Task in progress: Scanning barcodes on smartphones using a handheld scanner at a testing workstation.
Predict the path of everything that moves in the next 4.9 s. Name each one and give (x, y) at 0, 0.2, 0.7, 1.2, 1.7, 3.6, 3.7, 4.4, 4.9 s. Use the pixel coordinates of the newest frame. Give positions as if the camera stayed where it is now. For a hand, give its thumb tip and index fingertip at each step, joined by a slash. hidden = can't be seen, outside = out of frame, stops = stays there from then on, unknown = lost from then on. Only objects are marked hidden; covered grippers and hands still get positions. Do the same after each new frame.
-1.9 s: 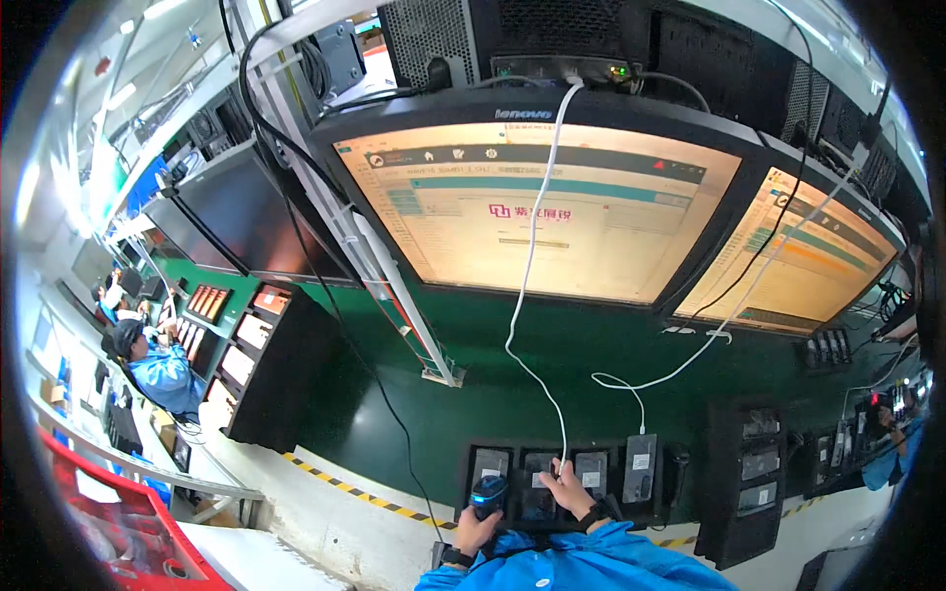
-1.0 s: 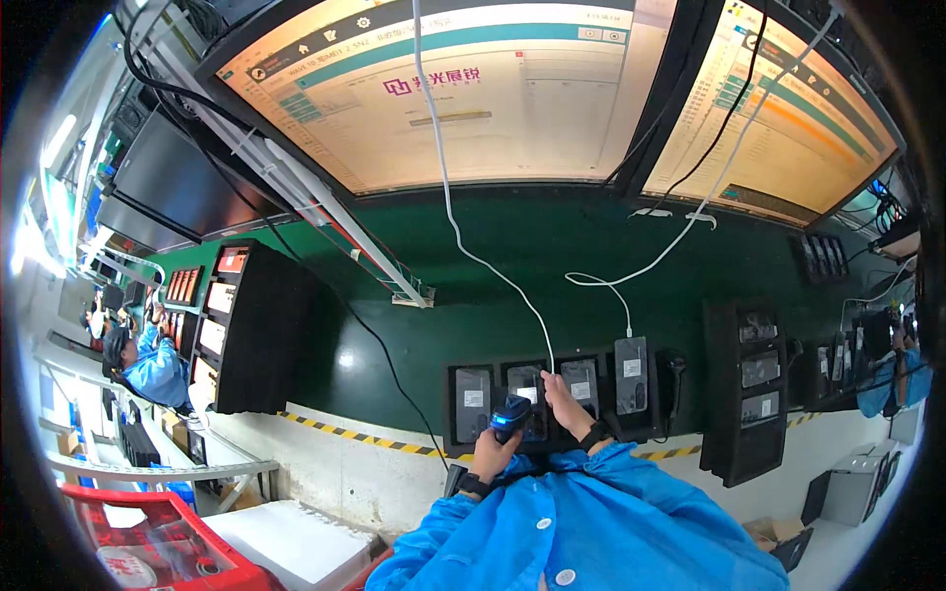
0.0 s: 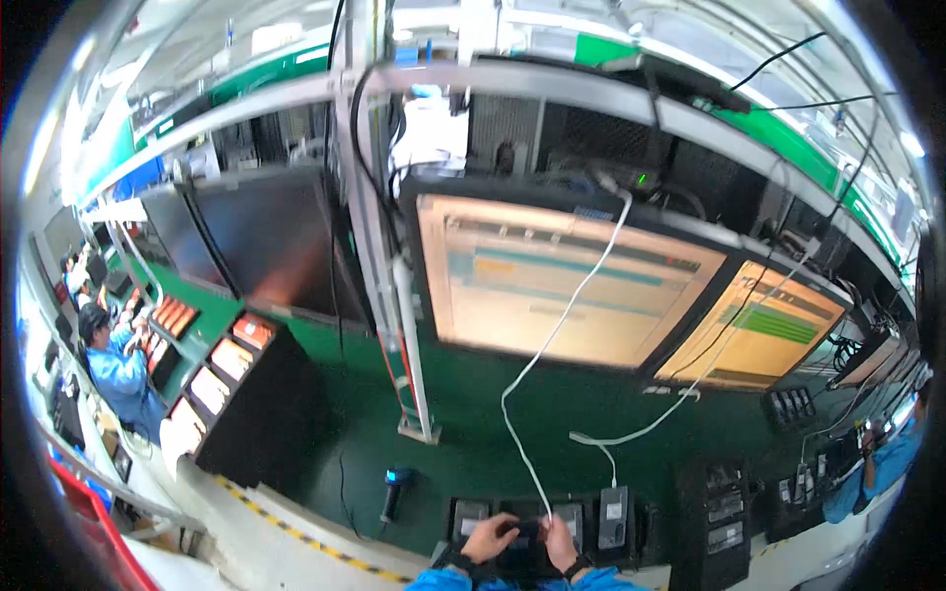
black barcode scanner: (649, 521) (649, 521) (649, 521) (649, 521) (649, 521) (581, 542) stops
white USB cable: (525, 369) (505, 380) (466, 385) (564, 342) stops
white USB cable: (692, 389) (692, 389) (692, 389) (684, 399) (650, 390) (675, 399) (679, 399) (662, 401) (663, 410)
left hand: (516, 531)/(513, 516) (527, 534)/(526, 523) (530, 549)/(530, 539) (508, 526)/(506, 517) (520, 553)/(520, 550) (530, 560)/(532, 550) (530, 560)/(532, 551) (527, 554)/(528, 547) (539, 539)/(535, 531)
right hand: (548, 520)/(543, 530) (545, 515)/(539, 514) (540, 538)/(540, 533) (609, 485)/(613, 489) (622, 511)/(619, 505) (579, 551)/(578, 551) stops

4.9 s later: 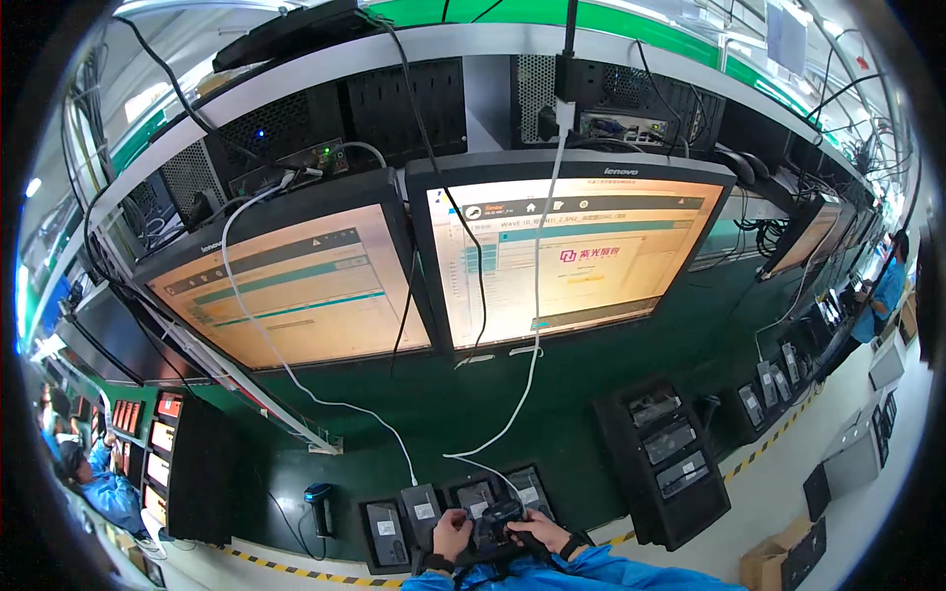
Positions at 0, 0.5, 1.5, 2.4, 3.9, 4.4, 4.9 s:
black barcode scanner: (504, 520) (561, 473) (578, 479) stops
smartphone with barcode label: (477, 507) (484, 511) (484, 525) (495, 500) stops
white USB cable: (534, 362) (532, 360) (504, 389) (620, 449) hidden hidden hidden
left hand: (468, 521)/(463, 514) (487, 518)/(472, 507) (492, 525)/(487, 513) (538, 552)/(542, 549) (786, 466)/(786, 463) (793, 448)/(792, 444) (777, 414)/(777, 409)
right hand: (507, 526)/(507, 526) (553, 477)/(554, 474) (496, 513)/(492, 507) unknown

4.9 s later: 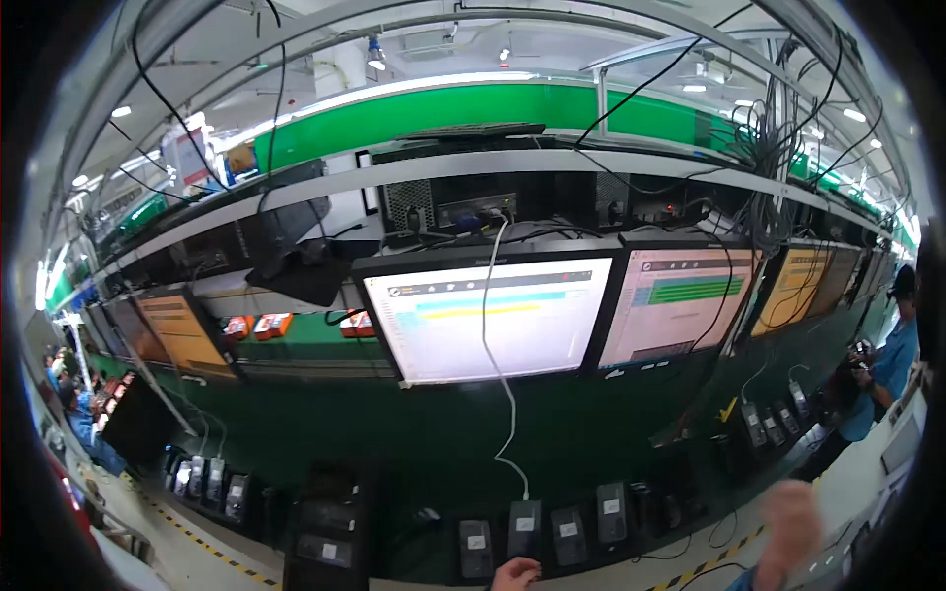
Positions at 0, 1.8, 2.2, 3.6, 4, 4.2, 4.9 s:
left hand: (534, 573)/(537, 567) (524, 578)/(520, 570) (523, 583)/(518, 576) (521, 580)/(517, 575) (521, 573)/(516, 565) (519, 577)/(515, 571) (535, 571)/(533, 563)

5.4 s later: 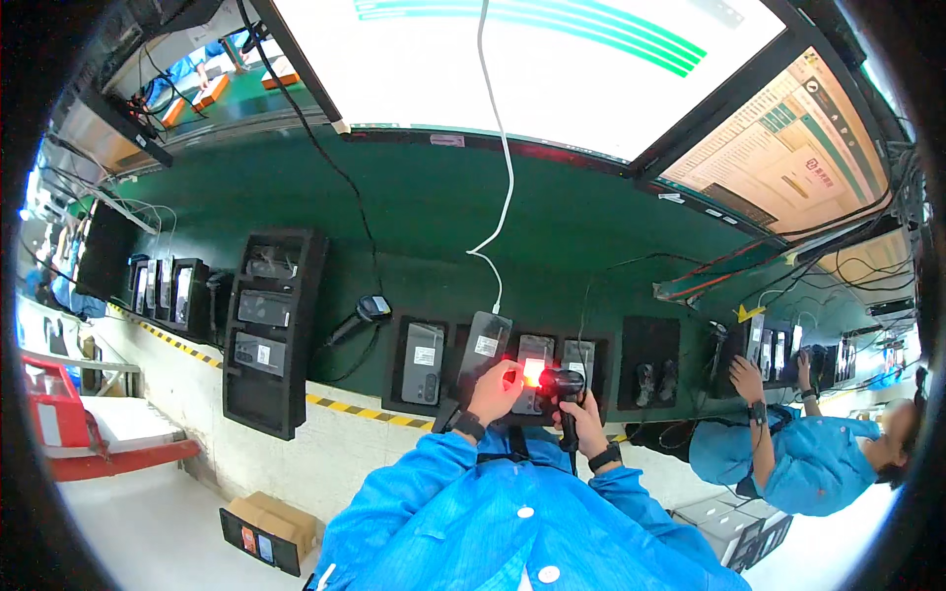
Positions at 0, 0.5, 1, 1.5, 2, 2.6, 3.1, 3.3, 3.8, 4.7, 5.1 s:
black barcode scanner: (565, 393) (581, 385) (610, 355) (621, 349) (621, 349) (621, 349) (621, 349) (621, 349) hidden hidden hidden
black barcode scanner with grey top: (365, 315) (365, 315) (365, 315) (365, 315) (365, 315) (365, 315) (365, 315) (365, 315) (365, 315) (380, 326) (411, 372)
smartphone with barcode label: (423, 363) (423, 363) (423, 363) (423, 363) (423, 363) (423, 363) (423, 363) (421, 362) (474, 366) (485, 352) (485, 352)
smartphone with barcode label: (483, 352) (483, 352) (483, 352) (483, 352) (483, 352) (500, 354) (477, 361) (473, 367) (523, 369) (539, 365) (539, 365)
smartphone with barcode label: (534, 369) (533, 368) (526, 384) (545, 394) (547, 396) (543, 371) (540, 352) (534, 363) (579, 361) (595, 357) (595, 357)
smartphone with barcode label: (578, 363) (578, 363) (578, 363) (578, 363) (578, 363) (578, 363) (578, 363) (578, 374) (620, 373) (630, 370) (630, 370)
black foam tray: (503, 372) (503, 372) (503, 372) (503, 372) (503, 372) (503, 372) (503, 372) (501, 371) (549, 375) (566, 368) (566, 368)
white USB cable: (503, 136) (503, 136) (503, 136) (503, 136) (503, 136) (477, 118) (478, 141) (526, 147) (584, 168) (569, 161) (600, 177)
black USB cable: (606, 267) (599, 285) (591, 304) (581, 325) (606, 301) hidden hidden hidden hidden hidden hidden
left hand: (521, 382)/(520, 370) (540, 377)/(533, 359) (527, 374)/(520, 357) (541, 391)/(538, 375) (540, 398)/(539, 379) (492, 370)/(486, 350) (460, 372)/(450, 345) (404, 367)/(381, 353) (446, 378)/(425, 364) (388, 348)/(378, 341) (417, 389)/(406, 380)
right hand: (564, 403)/(568, 391) (585, 397)/(583, 383) (600, 359)/(609, 357) (562, 371)/(555, 368) (555, 385)/(554, 379) (519, 319)/(511, 321) (533, 355)/(526, 355) (583, 376)/(593, 379) (626, 371)/(639, 377) (472, 348)/(460, 352) (442, 338)/(441, 347)

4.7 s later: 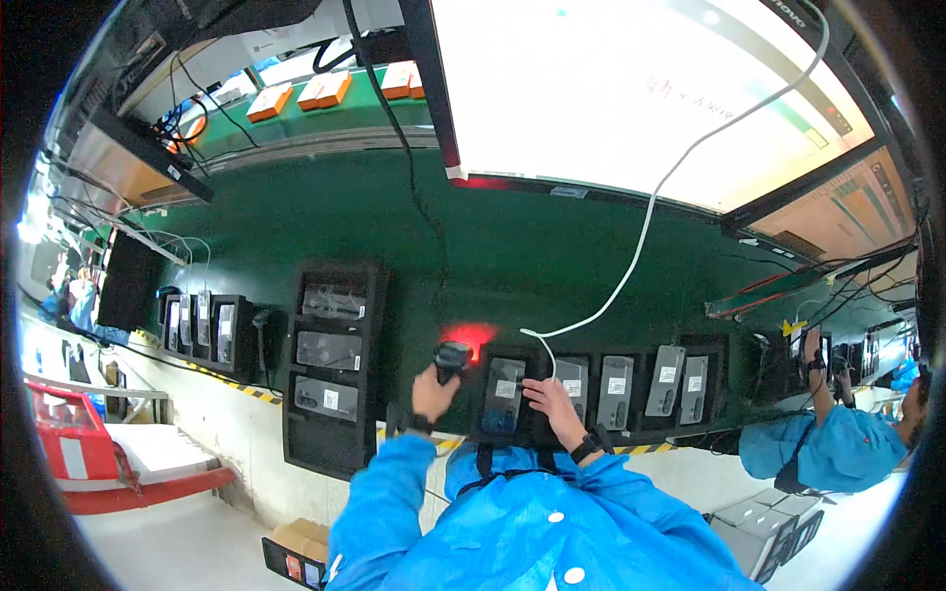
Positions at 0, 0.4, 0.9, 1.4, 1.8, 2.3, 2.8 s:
black barcode scanner with grey top: (449, 362) (487, 407) (429, 352) stops
white USB cable: (652, 199) (676, 213) (661, 202) (703, 218) (689, 206) (647, 195) (547, 163)
left hand: (457, 382)/(444, 375) (491, 423)/(477, 413) (435, 370)/(423, 355) (503, 392)/(504, 372) (504, 396)/(507, 383) (503, 391)/(505, 376) (488, 359)/(488, 340)
right hand: (548, 380)/(534, 384) (516, 371)/(514, 379) (496, 381)/(516, 377) (548, 372)/(540, 386) (529, 381)/(528, 378) (523, 386)/(524, 380) (538, 402)/(543, 382)

